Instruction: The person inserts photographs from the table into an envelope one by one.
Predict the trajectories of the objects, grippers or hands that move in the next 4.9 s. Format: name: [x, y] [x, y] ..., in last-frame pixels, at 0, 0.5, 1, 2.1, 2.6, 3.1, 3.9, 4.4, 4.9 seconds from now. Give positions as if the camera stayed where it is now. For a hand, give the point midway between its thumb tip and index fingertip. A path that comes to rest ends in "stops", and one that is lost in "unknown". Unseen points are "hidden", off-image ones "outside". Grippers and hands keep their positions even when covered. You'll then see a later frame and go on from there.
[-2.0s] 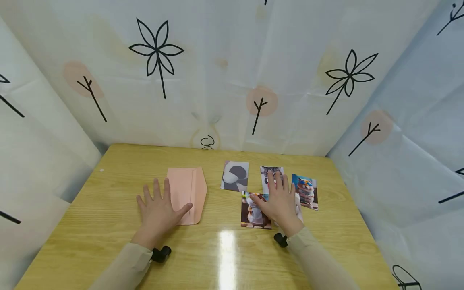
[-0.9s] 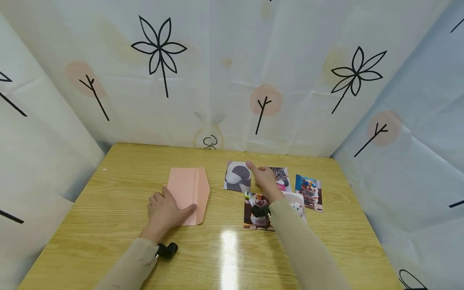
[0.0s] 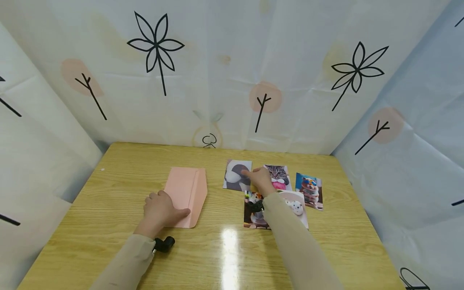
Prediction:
pink envelope: [186, 197] [188, 194] [190, 187] [193, 189] [195, 186] stops
photo of a gray and white cap: [237, 175] [237, 175] [237, 175] [249, 162] [239, 164] [225, 171] [211, 179] stops
left hand: [173, 208] [172, 205] [175, 200] [179, 201] [181, 201] [184, 201] stops
right hand: [247, 174] [246, 176] [243, 177] [260, 161] [252, 162] [238, 166] [219, 172] [217, 174] [210, 177]

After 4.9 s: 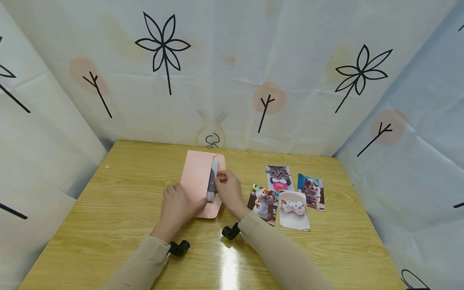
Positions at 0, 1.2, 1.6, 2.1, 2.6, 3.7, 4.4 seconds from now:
photo of a white kitten: [294, 210] [294, 210] [294, 210] [294, 210] [284, 209] [288, 209] [269, 185]
right hand: [214, 176] [263, 179] [281, 188] [296, 195] [297, 204] [309, 197] [295, 174]

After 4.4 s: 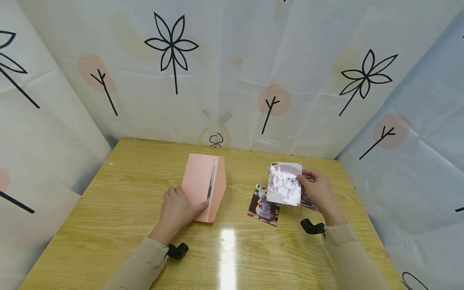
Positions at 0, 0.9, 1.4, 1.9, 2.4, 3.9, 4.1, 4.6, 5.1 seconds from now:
photo of a white kitten: [284, 184] [236, 176] [230, 182] [225, 184] [224, 186] hidden hidden hidden hidden
right hand: [298, 175] [248, 169] [240, 173] [229, 176] [227, 176] [231, 172] [246, 175] [273, 183] [276, 193]

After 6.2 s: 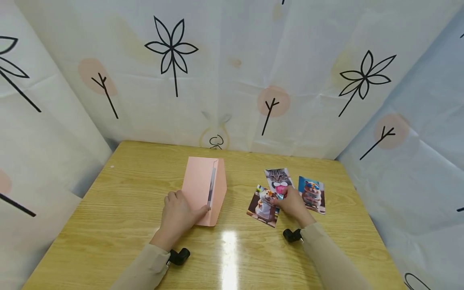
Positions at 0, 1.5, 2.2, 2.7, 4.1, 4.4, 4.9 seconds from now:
hamster photo with brown background: [265, 205] [256, 167] [245, 167] [236, 178] [229, 189] [228, 190] [224, 188]
right hand: [277, 199] [274, 160] [257, 161] [244, 167] [230, 180] [227, 179] [224, 184]

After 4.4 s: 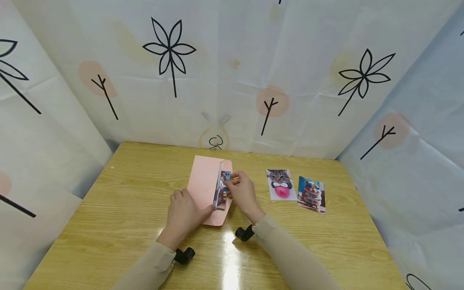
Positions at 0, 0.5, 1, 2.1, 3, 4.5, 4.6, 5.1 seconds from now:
right hand: [226, 180] [223, 184] [217, 186] [243, 175] [285, 180] [313, 189] [313, 190] [316, 193]

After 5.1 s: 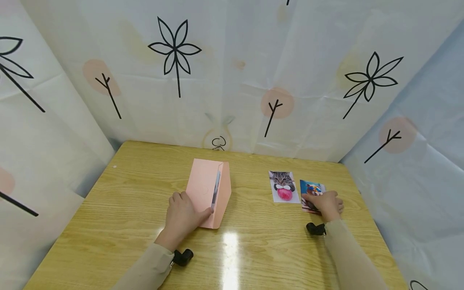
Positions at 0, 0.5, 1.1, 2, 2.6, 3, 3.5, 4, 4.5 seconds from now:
hamster photo with blue background: [312, 197] [313, 197] [314, 196] [294, 170] [258, 169] [238, 175] [231, 186] [227, 190] [224, 190]
right hand: [319, 196] [320, 198] [329, 191] [306, 169] [268, 169] [248, 176] [238, 182] [233, 183] [229, 185]

